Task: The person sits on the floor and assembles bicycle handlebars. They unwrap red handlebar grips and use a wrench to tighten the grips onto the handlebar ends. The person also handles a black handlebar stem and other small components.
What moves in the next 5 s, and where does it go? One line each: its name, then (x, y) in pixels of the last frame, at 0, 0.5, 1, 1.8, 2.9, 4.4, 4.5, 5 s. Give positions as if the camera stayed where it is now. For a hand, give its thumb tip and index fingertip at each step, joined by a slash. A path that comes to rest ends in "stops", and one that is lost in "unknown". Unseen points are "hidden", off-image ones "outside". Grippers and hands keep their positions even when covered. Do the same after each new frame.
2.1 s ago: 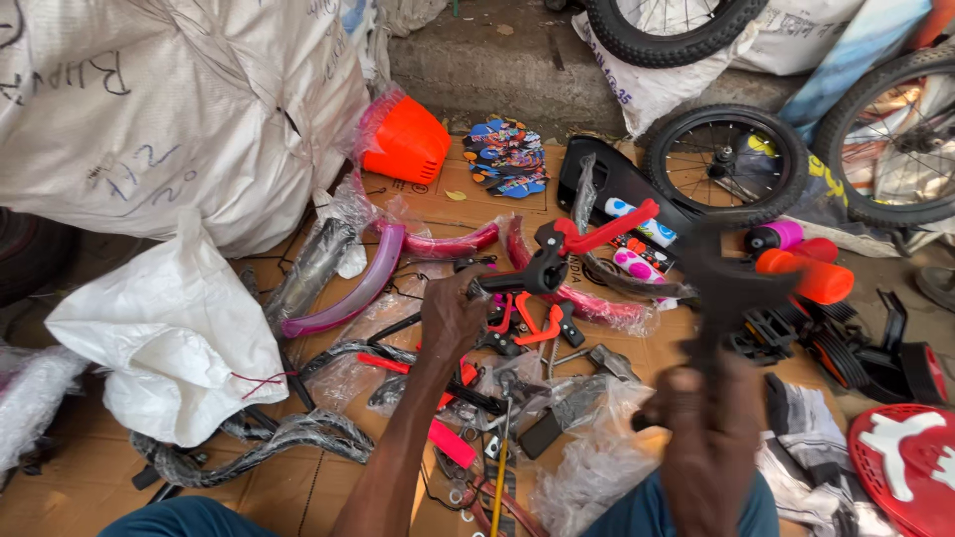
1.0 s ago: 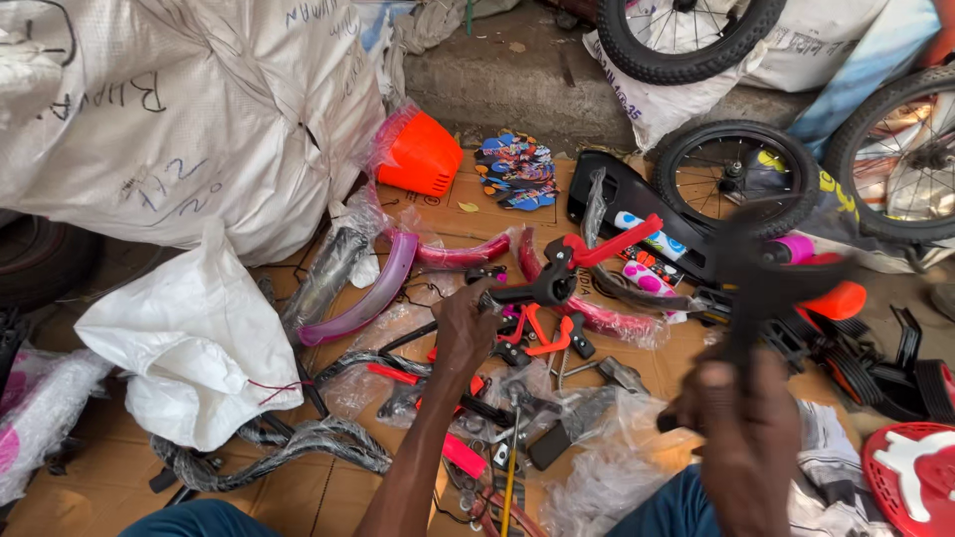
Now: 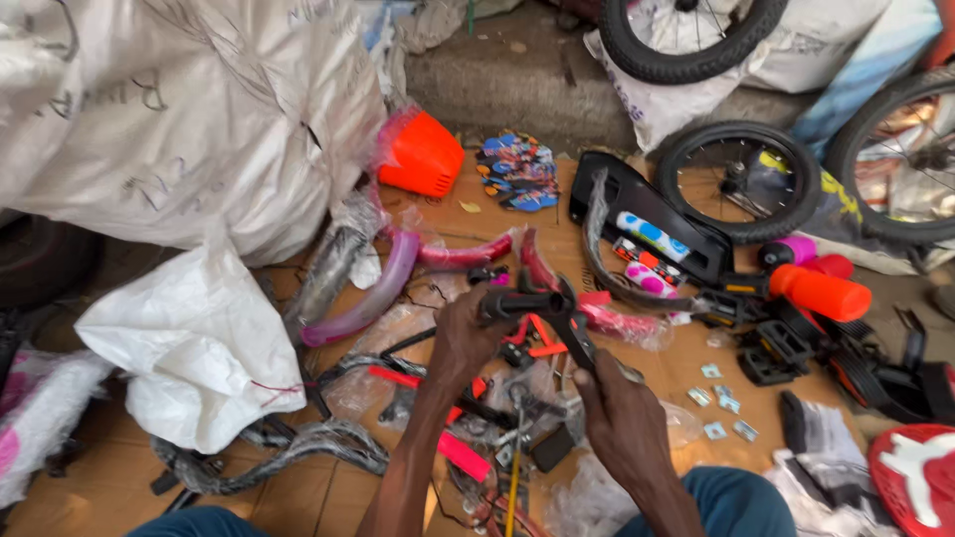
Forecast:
black bicycle handlebar: (495, 306) (499, 301) (506, 331) (519, 343) (528, 318) (525, 315) stops
large black wrench: (586, 361) (571, 377) (566, 465) (559, 471) stops
red handlebar grip: hidden hidden hidden (473, 318) (645, 319) (580, 318) (585, 322) (546, 310)
red and black brake lever: (575, 306) (580, 296) (544, 300) (552, 308) (554, 287) (545, 283) (544, 284) (542, 271)
left hand: (516, 311)/(506, 280) (527, 312)/(500, 284) (516, 317)/(499, 313) (519, 344)/(503, 300) (557, 310)/(545, 262) (551, 313)/(526, 255) stops
right hand: (581, 374)/(592, 365) (566, 386)/(562, 396) (564, 486)/(577, 450) (510, 319)/(504, 315) (600, 320)/(618, 312) (552, 338)/(559, 290) (563, 362)/(585, 296) (523, 326)/(552, 317)

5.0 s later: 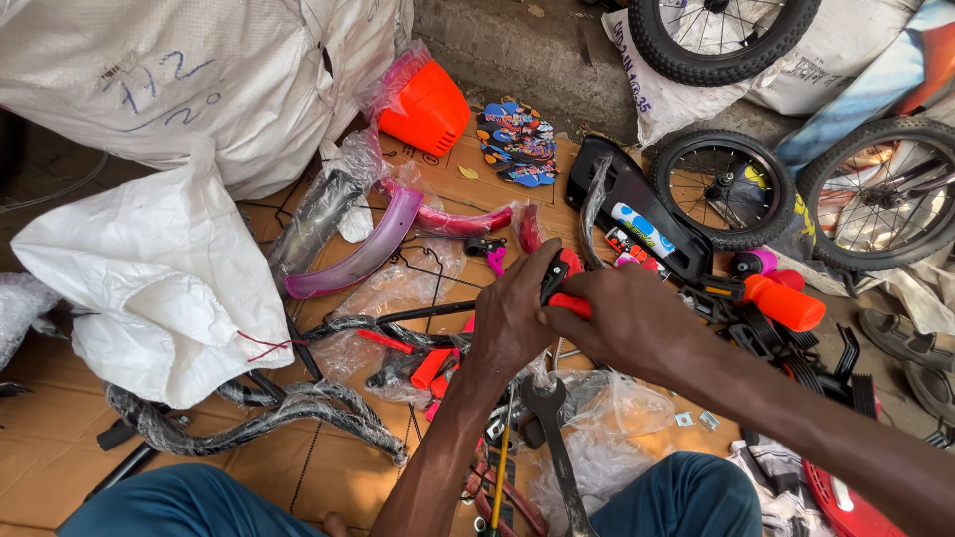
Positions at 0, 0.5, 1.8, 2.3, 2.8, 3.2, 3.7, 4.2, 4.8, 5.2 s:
black bicycle handlebar: (540, 303) (525, 297) (511, 300) (515, 294) (505, 296) (512, 289) (408, 357) (515, 429) (475, 365) (481, 371)
large black wrench: (561, 458) (561, 458) (605, 358) (746, 383) (646, 350) (597, 434) (599, 449) (634, 484) stops
red handlebar grip: (576, 306) (573, 303) (573, 311) (577, 304) (560, 303) (575, 290) (783, 175) (483, 196) (437, 259) (441, 262)
red and black brake lever: (566, 264) (562, 262) (568, 282) (566, 276) (556, 277) (568, 268) (714, 149) (442, 220) (412, 283) (415, 287)
left hand: (562, 308)/(550, 243) (518, 310)/(525, 254) (526, 313)/(516, 260) (524, 312)/(516, 259) (520, 315)/(518, 263) (526, 316)/(509, 293) (637, 239)/(628, 206) (499, 269)/(490, 264) (578, 290)/(561, 339) (575, 288)/(551, 340)
right hand: (553, 320)/(579, 313) (574, 223)/(560, 180) (588, 353)/(591, 345) (699, 362)/(703, 348) (604, 358)/(633, 359) (566, 448)/(584, 418) (557, 443)/(553, 419) (637, 536)/(614, 488) (610, 355)/(622, 312) (655, 353)/(676, 337)

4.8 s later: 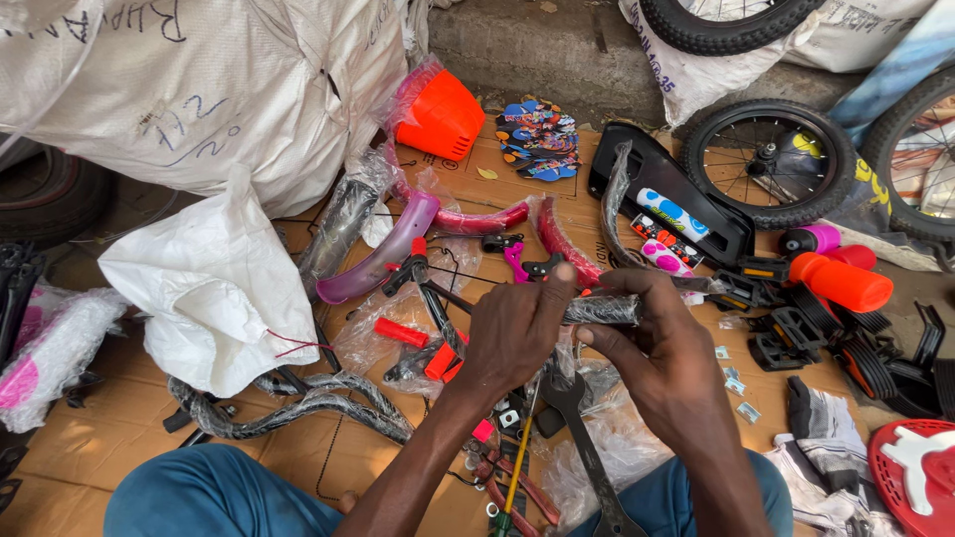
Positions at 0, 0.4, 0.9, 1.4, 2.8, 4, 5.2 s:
left hand: (556, 270)/(552, 320) (554, 269)/(542, 322) (592, 240)/(572, 293) (582, 243)/(565, 298) (569, 249)/(557, 299) stops
right hand: (587, 332)/(601, 289) (635, 329)/(656, 311) (679, 286)/(686, 289) (659, 297)/(674, 282) (647, 303)/(644, 297) (669, 300)/(681, 269) (643, 276)/(652, 266)

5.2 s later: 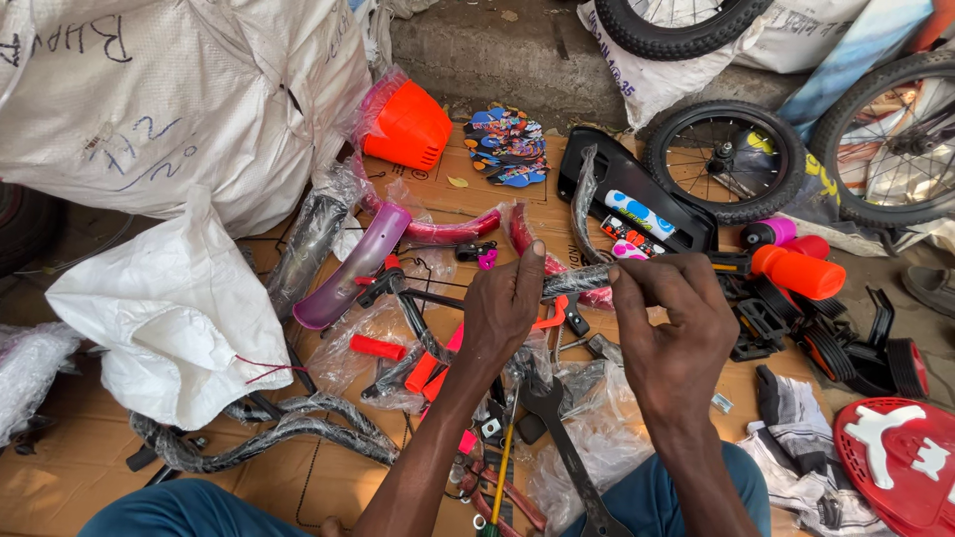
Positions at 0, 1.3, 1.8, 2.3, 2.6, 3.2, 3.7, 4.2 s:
red handlebar grip: (392, 263) (397, 261) (396, 259) (394, 261) (398, 262) (411, 255) (409, 254) (403, 261)
left hand: (537, 252)/(528, 303) (535, 254)/(525, 302) (523, 255)/(533, 287) (520, 263)/(533, 290) (590, 272)/(573, 293) (570, 320)/(560, 328) (546, 329)/(528, 278) (551, 296)/(549, 274)
right hand: (611, 277)/(620, 267) (596, 286)/(590, 263) (580, 287)/(582, 272) (545, 252)/(543, 247) (567, 245)/(564, 243) (614, 262)/(597, 261) (623, 289)/(610, 268) (585, 308)/(578, 307)

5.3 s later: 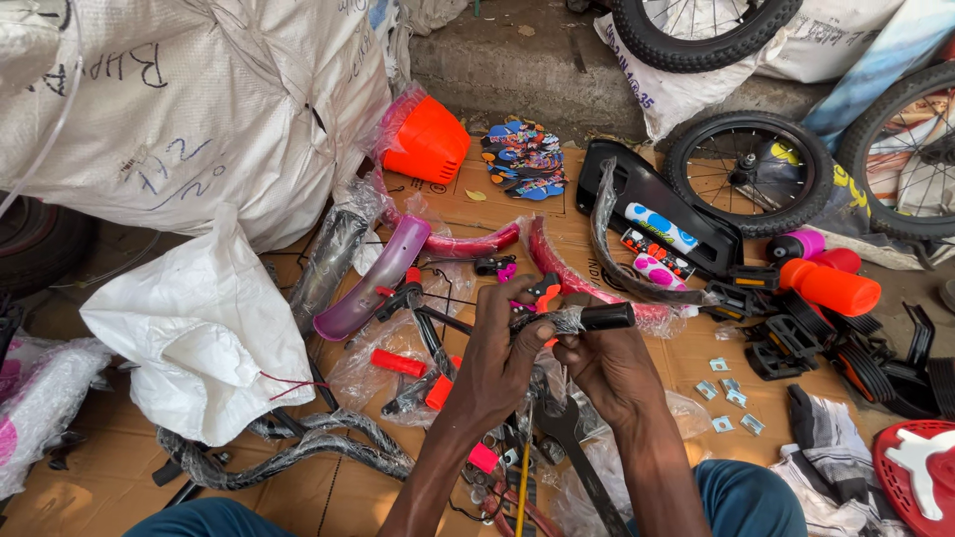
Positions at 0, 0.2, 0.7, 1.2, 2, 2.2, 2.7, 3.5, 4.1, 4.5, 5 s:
black bicycle handlebar: (451, 371) (451, 371) (460, 367) (505, 356) (462, 365) (500, 364) (502, 363) (478, 368) (450, 367) (449, 367) (482, 367)
left hand: (549, 321)/(534, 277) (553, 316)/(556, 285) (585, 328)/(587, 309) (503, 300)/(497, 296) (560, 325)/(546, 317) (537, 318)/(516, 311) (563, 301)/(546, 319) (539, 252)/(543, 287) (524, 245)/(542, 264) (586, 337)/(552, 310) (544, 341)/(522, 293)
right hand: (575, 314)/(571, 310) (551, 295)/(546, 282) (638, 309)/(618, 289) (629, 313)/(612, 295) (615, 316)/(602, 296) (609, 320)/(597, 298) (607, 327)/(595, 305) (549, 336)/(553, 346) (558, 260)/(567, 268) (540, 367)/(544, 359) (579, 334)/(578, 327)

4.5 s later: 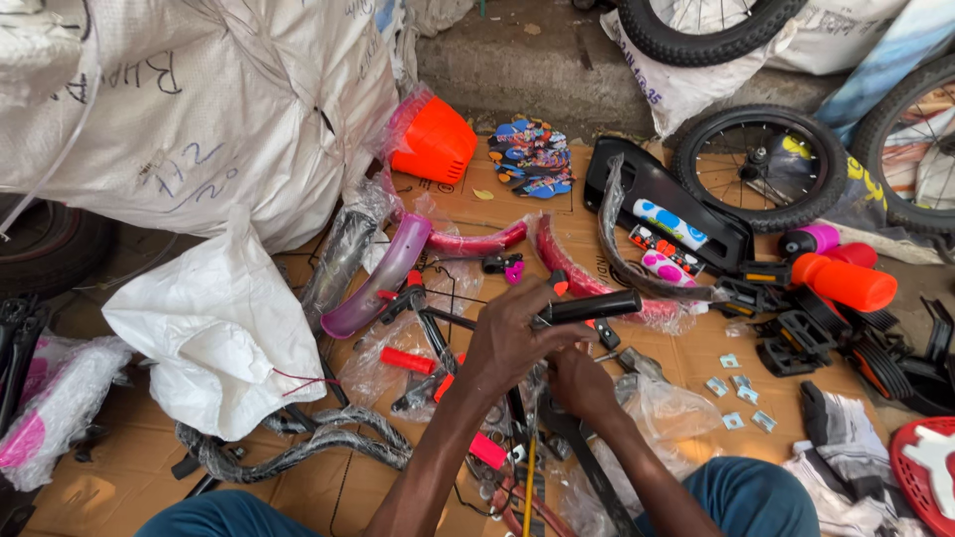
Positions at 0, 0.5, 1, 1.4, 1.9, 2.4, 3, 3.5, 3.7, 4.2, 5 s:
black bicycle handlebar: (455, 367) (487, 367) (456, 373) (481, 374) (490, 369) (496, 360) stops
red handlebar grip: (415, 277) (421, 270) (419, 277) (421, 276) (424, 277) (425, 277) (430, 279) (432, 277) stops
red and black brake lever: (391, 300) (398, 295) (395, 299) (398, 300) (401, 300) (401, 300) (406, 302) (408, 300) stops
yellow-shaft screwdriver: (530, 486) (530, 486) (530, 486) (530, 486) (529, 474) (619, 464) (608, 454) (611, 447) (613, 445) (599, 478) (517, 499)
small black bicycle bell: hidden hidden hidden (591, 306) (561, 297) (555, 291) (547, 293) (550, 293) (549, 292) (557, 293) hidden
red and black brake lever: (558, 283) (558, 283) (558, 283) (558, 283) (558, 283) (558, 283) (558, 283) (558, 283) (558, 283) (558, 283) (692, 325)
left hand: (591, 336)/(557, 310) (549, 341)/(527, 294) (589, 333)/(577, 324) (605, 356)/(590, 273) (573, 338)/(568, 281) (569, 345)/(558, 288) (566, 347)/(555, 304) (568, 343)/(555, 305) (565, 342)/(551, 308) (576, 327)/(555, 286) (587, 349)/(562, 274)
right hand: (548, 368)/(552, 359) (587, 334)/(586, 328) (544, 362)/(548, 342) (607, 308)/(592, 314) (557, 496)/(566, 493) (618, 521)/(615, 503) (637, 525)/(631, 494) (639, 519)/(626, 486) (636, 515)/(632, 482) (595, 518)/(600, 465) (723, 346)/(714, 331)

